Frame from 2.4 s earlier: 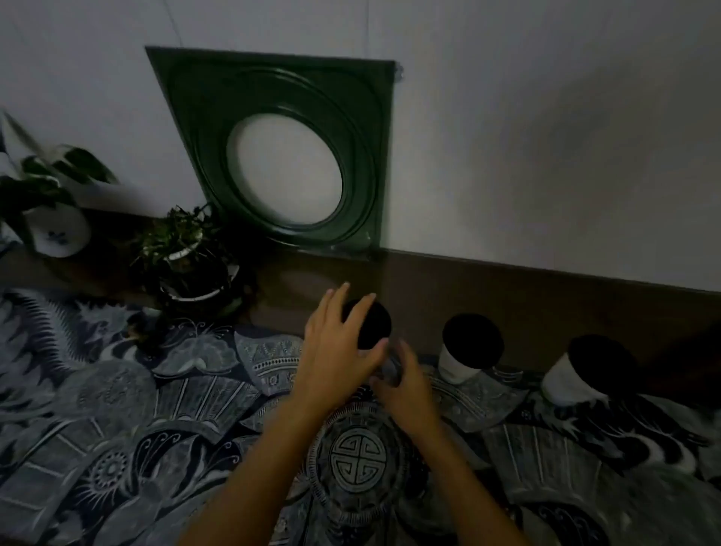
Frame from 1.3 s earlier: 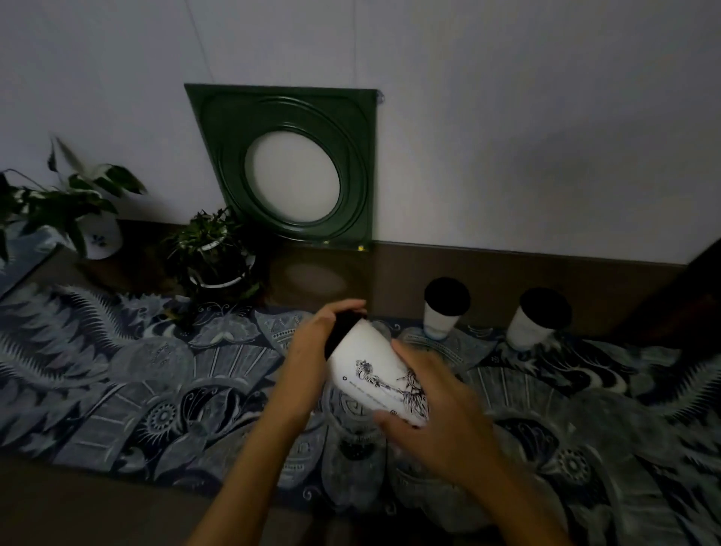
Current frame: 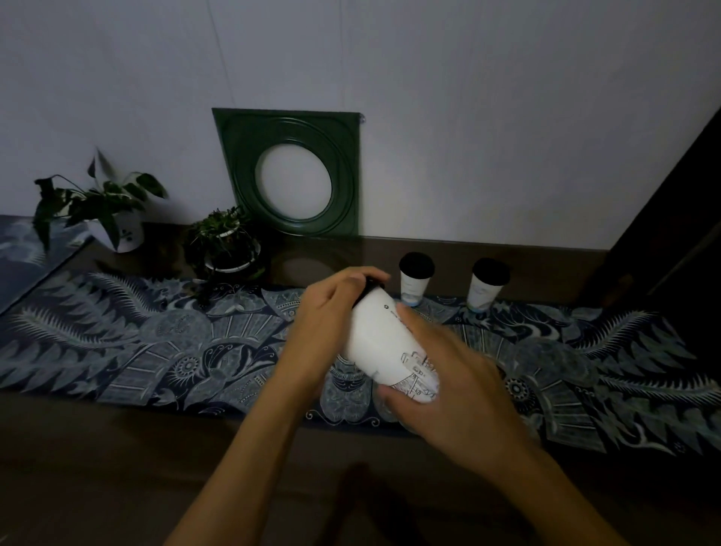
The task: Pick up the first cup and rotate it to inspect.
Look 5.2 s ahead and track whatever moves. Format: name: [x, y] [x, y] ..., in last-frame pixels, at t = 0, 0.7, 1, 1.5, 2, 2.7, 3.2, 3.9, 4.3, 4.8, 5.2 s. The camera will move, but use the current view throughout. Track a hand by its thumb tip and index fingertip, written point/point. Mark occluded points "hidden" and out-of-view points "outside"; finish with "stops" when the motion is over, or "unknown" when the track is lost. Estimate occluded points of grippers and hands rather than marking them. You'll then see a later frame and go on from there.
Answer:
white printed paper cup with black lid: [389, 343] [393, 338] [391, 338] [403, 357] [402, 360] [402, 376] [385, 360] [390, 367] [376, 357] [386, 354] [390, 359]
left hand: [356, 277]/[390, 279] [354, 273]/[390, 274] [342, 276]/[378, 271] [345, 273]/[382, 272] [347, 280]/[388, 275] [339, 290]/[382, 288] [330, 290]/[371, 283] [328, 287]/[372, 283] [324, 283]/[362, 282] [321, 280]/[361, 276] [327, 282]/[367, 276]
right hand: [380, 398]/[400, 304] [389, 386]/[402, 306] [385, 382]/[398, 300] [407, 365]/[400, 317] [389, 403]/[403, 316] [406, 400]/[404, 338] [366, 424]/[395, 318] [391, 415]/[396, 329] [375, 431]/[390, 318] [380, 413]/[393, 318] [381, 411]/[397, 315]

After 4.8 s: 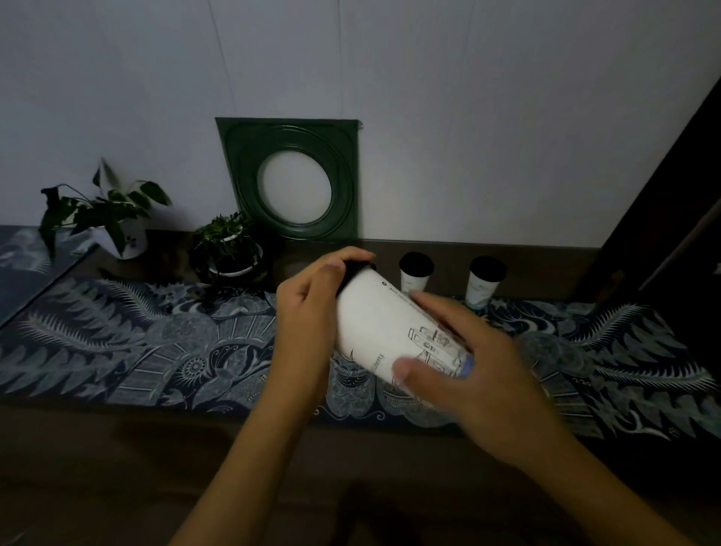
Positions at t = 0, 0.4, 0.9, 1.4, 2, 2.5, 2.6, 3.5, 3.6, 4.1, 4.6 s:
white printed paper cup with black lid: [397, 331] [400, 335] [393, 322] [390, 316] [392, 318] [400, 314] [395, 318] [432, 297] [423, 295] [421, 298] [423, 290]
left hand: [337, 264]/[373, 260] [343, 265]/[378, 260] [341, 259]/[375, 256] [335, 253]/[373, 250] [334, 258]/[373, 252] [333, 248]/[371, 244] [337, 251]/[373, 249] [390, 293]/[434, 302] [378, 289]/[424, 294] [350, 288]/[379, 273] [371, 280]/[418, 279]
right hand: [395, 375]/[403, 296] [396, 373]/[406, 293] [391, 380]/[404, 286] [393, 383]/[400, 281] [396, 388]/[400, 281] [401, 370]/[404, 277] [404, 386]/[407, 283] [429, 242]/[427, 209] [423, 232]/[421, 205] [475, 215]/[473, 210] [465, 205]/[451, 180]

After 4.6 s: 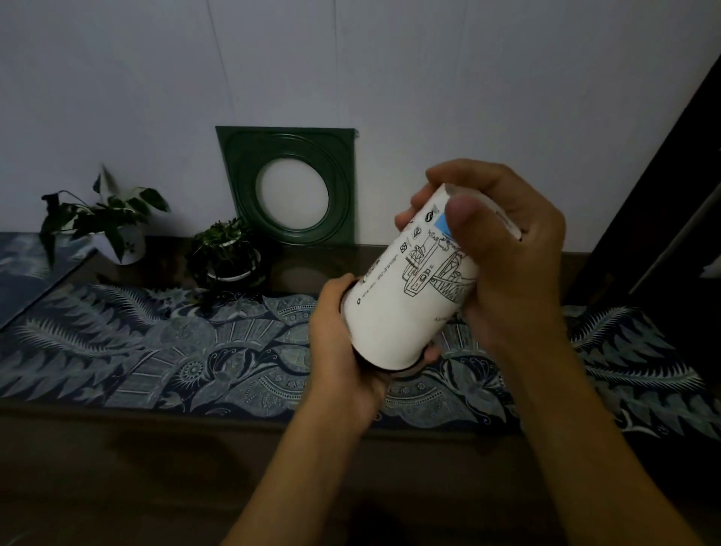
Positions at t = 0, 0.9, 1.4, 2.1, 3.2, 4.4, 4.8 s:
white printed paper cup with black lid: [415, 283] [405, 273] [400, 275] [403, 273] [419, 302] [414, 303] [418, 288]
left hand: [366, 276]/[411, 275] [336, 271]/[359, 251] [327, 272]/[361, 261] [327, 269]/[363, 257] [369, 291]/[421, 307] [370, 299]/[419, 310] [354, 284]/[396, 285]
right hand: [451, 202]/[438, 180] [459, 200]/[457, 197] [444, 204]/[443, 191] [449, 220]/[452, 187] [449, 229]/[431, 205] [449, 252]/[431, 219] [457, 229]/[452, 213]

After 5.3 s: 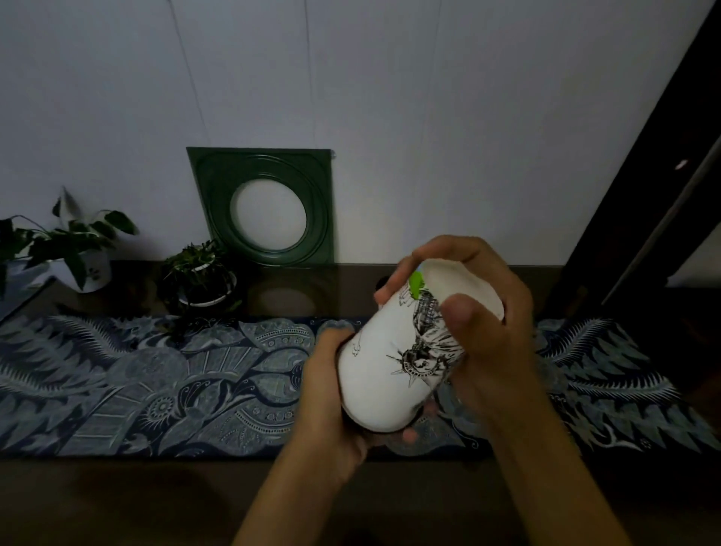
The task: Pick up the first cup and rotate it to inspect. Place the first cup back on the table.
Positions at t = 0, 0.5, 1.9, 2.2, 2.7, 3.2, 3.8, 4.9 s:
white printed paper cup with black lid: [409, 348] [403, 350] [343, 400] [336, 451] [337, 472] [342, 474] stops
white printed paper cup with black lid: [382, 285] [382, 285] [382, 285] [382, 285] [382, 285] [382, 285] [382, 285] [387, 300]
left hand: [359, 328]/[411, 341] [359, 333]/[410, 348] [314, 393]/[332, 386] [309, 440]/[318, 448] [312, 463]/[320, 470] [312, 423]/[294, 404] [373, 321]/[347, 279] [399, 291]/[392, 279]
right hand: [452, 288]/[419, 254] [437, 313]/[417, 261] [372, 380]/[355, 383] [359, 434]/[350, 439] [361, 459]/[352, 463] [369, 414]/[389, 381] [413, 325]/[442, 283] [379, 318]/[386, 305]

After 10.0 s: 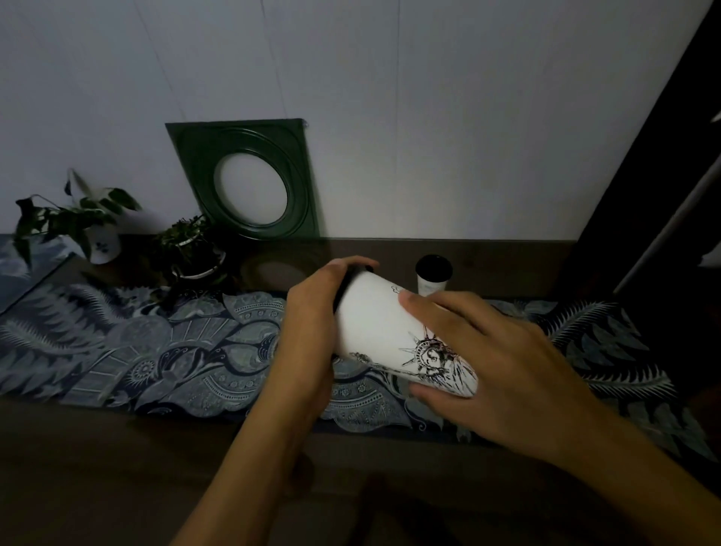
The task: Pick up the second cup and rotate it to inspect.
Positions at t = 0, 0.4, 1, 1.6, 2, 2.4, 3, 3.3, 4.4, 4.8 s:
white printed paper cup with black lid: [400, 334] [411, 339] [416, 351] [422, 353] [416, 347] [420, 347] [424, 351] [422, 342] [428, 272] [452, 290]
left hand: [347, 266]/[382, 269] [340, 269]/[377, 267] [342, 272]/[380, 269] [345, 269]/[385, 267] [350, 272]/[391, 271] [351, 283]/[389, 279] [349, 279]/[389, 276] [350, 271]/[389, 271] [346, 277]/[387, 262] [399, 287]/[470, 306]
right hand: [413, 392]/[408, 291] [413, 388]/[411, 300] [438, 380]/[417, 303] [446, 366]/[425, 307] [432, 409]/[429, 297] [428, 407]/[423, 307] [432, 379]/[429, 303] [425, 386]/[429, 299] [463, 195]/[474, 170] [492, 201]/[457, 170]

